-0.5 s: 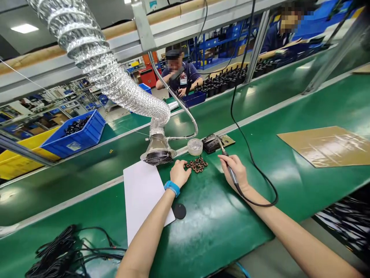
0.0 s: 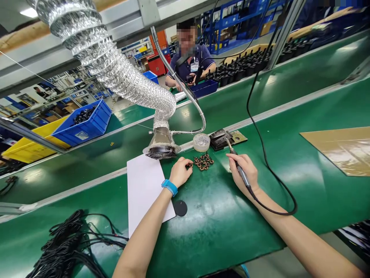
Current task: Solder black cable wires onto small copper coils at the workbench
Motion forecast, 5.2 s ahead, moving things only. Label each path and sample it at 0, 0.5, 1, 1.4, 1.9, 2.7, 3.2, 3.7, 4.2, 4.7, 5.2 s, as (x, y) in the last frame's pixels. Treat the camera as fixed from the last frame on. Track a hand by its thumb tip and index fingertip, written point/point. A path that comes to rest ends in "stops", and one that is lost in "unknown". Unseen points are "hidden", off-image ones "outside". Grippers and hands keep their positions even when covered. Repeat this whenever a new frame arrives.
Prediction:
soldering iron: (239, 167) (239, 168) (239, 169) (239, 168) (233, 181) (192, 214) (190, 214) (191, 216) (190, 218) stops
small copper coil: (190, 165) (188, 168) (189, 170) (183, 189) (180, 208) stops
left hand: (191, 169)/(193, 164) (191, 171)/(190, 169) (190, 174)/(187, 174) (184, 193)/(179, 195) (184, 215)/(177, 211) (177, 203)/(176, 212) (175, 210)/(177, 215) (177, 202)/(175, 209) (176, 203)/(175, 214) (177, 213)/(176, 217) (177, 211)/(175, 214)
right hand: (231, 160)/(226, 155) (230, 160)/(226, 155) (230, 161)/(226, 156) (230, 161)/(226, 156) (223, 173)/(219, 168) (186, 213)/(179, 197) (185, 216)/(178, 199) (186, 217)/(179, 200) (186, 219)/(177, 202) stops

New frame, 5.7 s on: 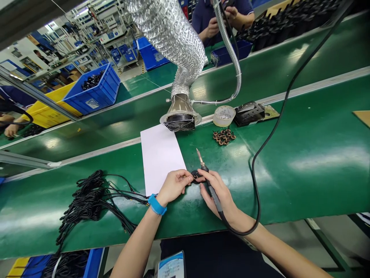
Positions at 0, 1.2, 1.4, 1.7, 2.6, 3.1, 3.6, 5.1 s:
soldering iron: (210, 184) (215, 188) (214, 186) (212, 184) (211, 185) (214, 187) (214, 183) (209, 176)
bundled black cable: hidden hidden hidden hidden (85, 193) (102, 188) (131, 185) (127, 185)
thin silver solder wire: hidden (71, 115) (102, 113) (117, 133) (85, 135) (91, 128) (129, 120) (137, 115)
left hand: (195, 178)/(193, 181) (115, 164)/(119, 153) (157, 227)/(163, 218) (170, 243)/(171, 232) (104, 191)/(101, 195) (122, 168)/(125, 159) (186, 183)/(190, 179) (188, 179)/(189, 178)
right hand: (204, 185)/(199, 170) (204, 183)/(203, 170) (203, 183)/(201, 170) (202, 183)/(201, 169) (202, 183)/(201, 169) (204, 183)/(201, 172) (201, 184)/(202, 170) (192, 179)/(198, 163)

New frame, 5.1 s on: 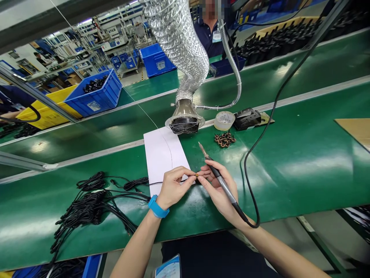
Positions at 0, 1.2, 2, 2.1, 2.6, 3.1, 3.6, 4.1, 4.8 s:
soldering iron: (217, 174) (211, 181) (209, 180) (212, 179) (214, 180) (209, 180) (241, 186) (241, 191) (243, 184)
thin silver solder wire: (147, 116) (140, 120) (142, 121) (144, 119) (144, 124) stops
left hand: (196, 177)/(196, 177) (195, 174)/(193, 173) (195, 183)/(200, 181) (197, 182)/(200, 182) (201, 181)/(200, 185) (199, 178)/(198, 180) (197, 173)/(197, 175) stops
right hand: (200, 177)/(206, 162) (197, 177)/(201, 169) (201, 182)/(198, 171) (203, 180)/(200, 170) (206, 181)/(203, 171) (204, 183)/(198, 173) (228, 177)/(221, 174) (223, 180)/(215, 181) (229, 174)/(220, 175)

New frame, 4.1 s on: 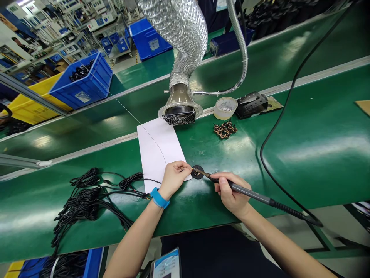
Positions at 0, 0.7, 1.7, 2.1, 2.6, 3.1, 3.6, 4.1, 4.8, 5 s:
soldering iron: (240, 188) (242, 181) (210, 172) (205, 174) (206, 174) (244, 190) (237, 190) (242, 188) (214, 178) (205, 175)
right hand: (220, 177)/(211, 177) (227, 170)/(218, 171) (200, 170)/(197, 159) (198, 172)/(193, 160) (199, 174)/(195, 163) (224, 179)/(218, 178) (219, 179)/(213, 179) (224, 178)/(217, 176) (205, 175)/(203, 165) (199, 174)/(195, 161)

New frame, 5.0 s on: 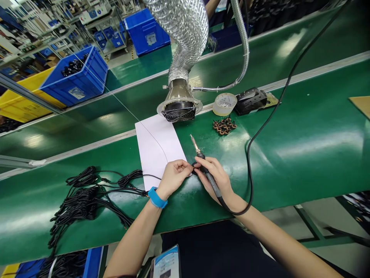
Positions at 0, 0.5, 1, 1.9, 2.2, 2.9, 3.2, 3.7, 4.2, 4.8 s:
soldering iron: (206, 171) (207, 173) (220, 175) (240, 197) (240, 195) (243, 193) (242, 192) (216, 175) (211, 173) (216, 167)
thin silver solder wire: (131, 111) (130, 110) (131, 110) (132, 111) (132, 112) (132, 112) (132, 112) (133, 110) (130, 103) (127, 92)
left hand: (194, 167)/(193, 171) (196, 168)/(193, 172) (193, 168)/(192, 171) (194, 168)/(193, 171) (194, 168)/(193, 172) (194, 169)/(192, 172) (194, 169)/(192, 172) (191, 164)/(193, 169) (199, 171)/(202, 168) (201, 172)/(199, 165)
right hand: (200, 170)/(196, 157) (201, 171)/(195, 160) (211, 172)/(209, 163) (220, 183)/(215, 181) (220, 182)/(214, 180) (227, 181)/(220, 178) (225, 179)/(219, 174) (206, 172)/(204, 157) (205, 174)/(200, 158) (203, 170)/(204, 154)

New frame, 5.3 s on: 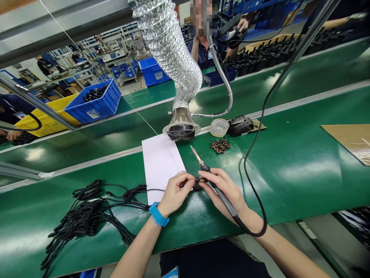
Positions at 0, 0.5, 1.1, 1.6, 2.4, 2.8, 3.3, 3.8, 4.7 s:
soldering iron: (214, 186) (214, 181) (215, 178) (211, 176) (201, 157) (163, 142) (158, 143) (205, 170) (256, 150)
small copper coil: (198, 181) (197, 180) (197, 179) (196, 176) (189, 152) (161, 143) (157, 145) (163, 141) (163, 141)
bundled black cable: (134, 192) (133, 193) (132, 193) (130, 193) (132, 191) (97, 152) (110, 156) stops
thin silver solder wire: (140, 117) (135, 123) (136, 122) (131, 120) (115, 140) (103, 128) (104, 131) (145, 119) (152, 121)
left hand: (195, 180)/(197, 184) (195, 181)/(195, 189) (195, 181)/(193, 186) (193, 181)/(190, 184) (135, 195)/(133, 192) (98, 155)/(97, 154) (115, 154)/(111, 154) (170, 176)/(171, 191) (221, 152)/(218, 152)
right hand: (205, 183)/(199, 173) (203, 182)/(198, 171) (202, 179)/(198, 168) (200, 178)/(196, 166) (191, 153)/(183, 142) (167, 145)/(154, 140) (162, 142)/(154, 141) (203, 170)/(193, 164) (247, 141)/(241, 137)

